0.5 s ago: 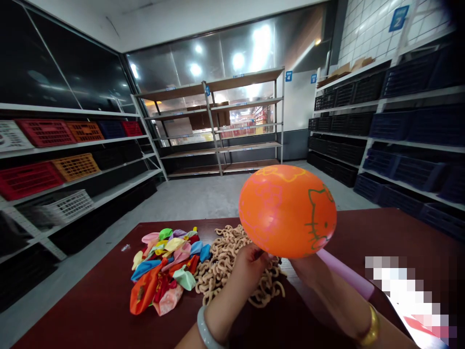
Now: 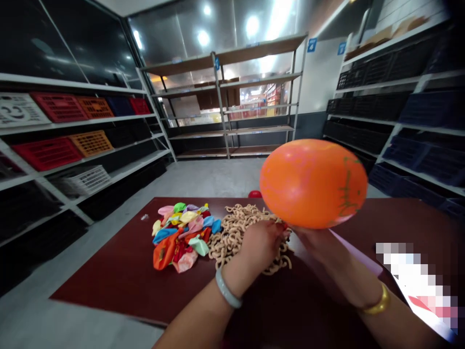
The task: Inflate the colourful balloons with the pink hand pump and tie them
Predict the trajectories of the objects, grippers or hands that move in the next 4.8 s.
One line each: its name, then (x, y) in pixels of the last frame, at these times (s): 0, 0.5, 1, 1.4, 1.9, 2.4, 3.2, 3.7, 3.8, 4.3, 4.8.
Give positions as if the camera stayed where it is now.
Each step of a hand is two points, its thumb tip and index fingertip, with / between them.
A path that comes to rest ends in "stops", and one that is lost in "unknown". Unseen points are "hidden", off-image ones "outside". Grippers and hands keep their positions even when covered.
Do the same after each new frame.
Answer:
orange printed balloon: (313, 183) (283, 167) (210, 164) (195, 177) (199, 174) (208, 170) (215, 167) (224, 177) (227, 182) (207, 169) (233, 177)
short beige rope piece: hidden hidden hidden hidden (233, 194) (237, 201) (232, 198) (229, 204) (229, 204) (229, 204) (231, 197)
left hand: (287, 236)/(288, 238) (272, 218)/(271, 226) (201, 194)/(205, 200) (200, 194)/(207, 200) (211, 193)/(218, 199) (221, 194)/(227, 201) (221, 194)/(229, 197) (231, 199)/(232, 203) (232, 201)/(232, 203) (222, 197)/(228, 202) (233, 198)/(236, 203)
right hand: (284, 218)/(278, 209) (268, 203)/(265, 202) (228, 202)/(229, 198) (222, 203)/(225, 204) (232, 190)/(237, 187) (237, 195)/(233, 195) (235, 195)/(224, 195) (230, 201)/(225, 197) (230, 205)/(223, 199) (232, 208)/(231, 205) (233, 194)/(235, 199)

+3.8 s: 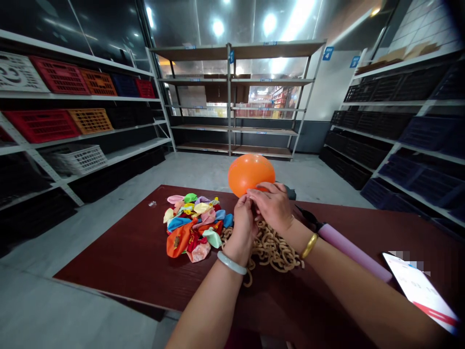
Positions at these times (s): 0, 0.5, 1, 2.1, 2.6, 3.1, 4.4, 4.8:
orange printed balloon: (251, 175) (235, 160) (257, 172) (271, 183) (258, 162) (283, 167) (283, 182) (285, 182)
short beige rope piece: (251, 198) (252, 198) (255, 191) (255, 186) (257, 197) (273, 201) (288, 220) (291, 214)
left hand: (256, 195)/(254, 197) (248, 190)/(252, 195) (256, 193)/(257, 198) (261, 198)/(260, 202) (272, 196)/(267, 201) (281, 202)/(276, 202) (292, 217)/(295, 217) (292, 210)/(297, 212)
right hand: (254, 199)/(246, 192) (254, 202)/(252, 199) (260, 188)/(259, 194) (253, 183)/(251, 195) (269, 200)/(266, 204) (286, 201)/(278, 201) (292, 213)/(292, 214) (297, 210)/(299, 214)

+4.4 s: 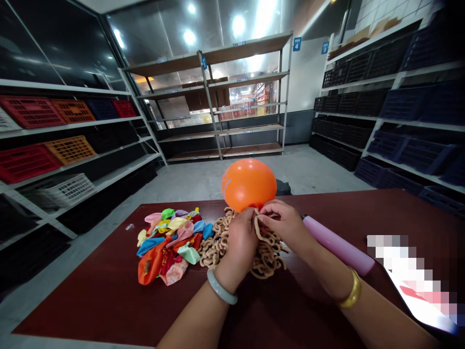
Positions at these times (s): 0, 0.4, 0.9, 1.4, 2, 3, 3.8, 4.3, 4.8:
orange printed balloon: (248, 184) (250, 184) (249, 176) (249, 177) (251, 178) (251, 174) (255, 173) (243, 182) (248, 179)

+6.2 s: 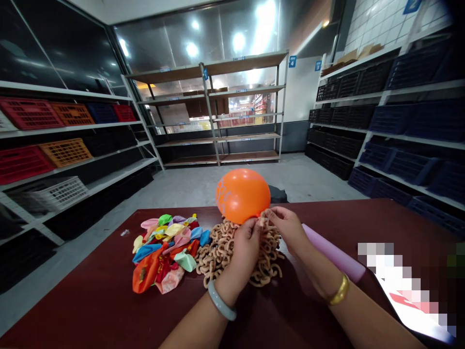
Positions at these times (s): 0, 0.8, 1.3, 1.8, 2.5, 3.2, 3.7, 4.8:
orange printed balloon: (243, 196) (223, 174) (201, 199) hidden hidden hidden hidden hidden
pink hand pump: (328, 249) (328, 249) (328, 249) (328, 249) (328, 249) (328, 249) (317, 250) (273, 234)
blue balloon: (201, 236) (201, 236) hidden hidden (263, 209) (264, 213) (243, 216) (218, 211)
short beige rope piece: (263, 220) (243, 194) hidden hidden hidden hidden hidden hidden
left hand: (261, 221)/(266, 227) (243, 217)/(241, 210) (240, 222)/(244, 214) (234, 220)/(230, 208) (260, 224)/(257, 218) (263, 232)/(269, 229) (242, 212)/(246, 213) (227, 205)/(227, 207)
right hand: (265, 211)/(265, 215) (243, 188)/(246, 191) unknown

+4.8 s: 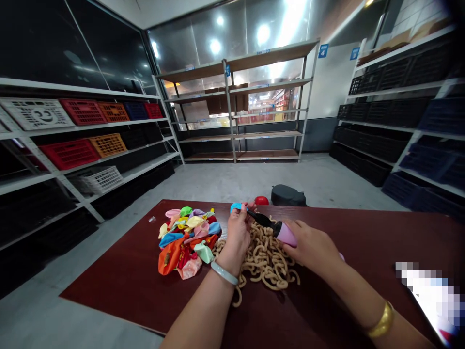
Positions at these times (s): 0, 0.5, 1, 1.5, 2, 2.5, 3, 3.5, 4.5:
pink hand pump: (292, 238) (297, 238) (298, 236) (300, 239) (305, 238) (297, 242) (269, 237) (268, 241) (280, 238)
blue balloon: (236, 207) (245, 207) (242, 204) (247, 209) (248, 211) (241, 214) (186, 203) (205, 206) (196, 208)
left hand: (246, 204)/(246, 205) (254, 206)/(252, 206) (257, 208)/(251, 203) (257, 208)/(263, 207) (264, 212)/(272, 211) (251, 207)/(260, 215) (201, 195)/(205, 214) (223, 201)/(226, 219) (219, 199)/(221, 217)
right hand: (285, 241)/(283, 222) (290, 242)/(286, 220) (289, 240)/(286, 218) (289, 239)/(286, 216) (290, 239)/(288, 215) (283, 245)/(279, 221) (283, 250)/(278, 227) (282, 256)/(277, 233) (295, 252)/(283, 230)

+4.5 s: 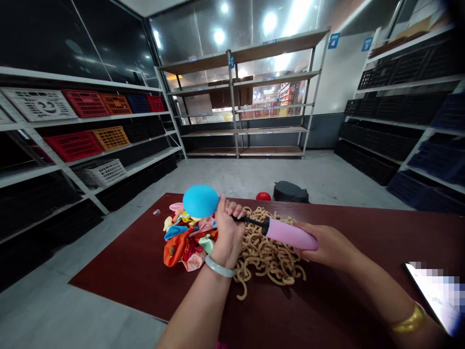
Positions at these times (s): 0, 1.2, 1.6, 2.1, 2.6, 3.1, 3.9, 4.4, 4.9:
pink hand pump: (287, 234) (299, 241) (294, 243) (304, 235) (299, 243) (301, 237) (294, 243) (301, 237) (298, 242)
blue balloon: (201, 202) (198, 202) (219, 206) (177, 200) (221, 205) (171, 200) (214, 204) (173, 198) (217, 205)
left hand: (224, 193)/(226, 211) (229, 195)/(232, 214) (250, 200)/(254, 222) (213, 191)/(213, 208) (257, 203)/(259, 223) (211, 188)/(211, 207) (250, 200)/(254, 221) (213, 190)/(213, 208) (257, 204)/(260, 222)
right hand: (302, 248)/(289, 225) (290, 244)/(288, 225) (283, 246)/(284, 228) (292, 238)/(296, 222) (290, 247)/(288, 226) (289, 241)/(291, 224) (285, 246)/(285, 229) (291, 241)/(293, 224) (290, 246)/(289, 229)

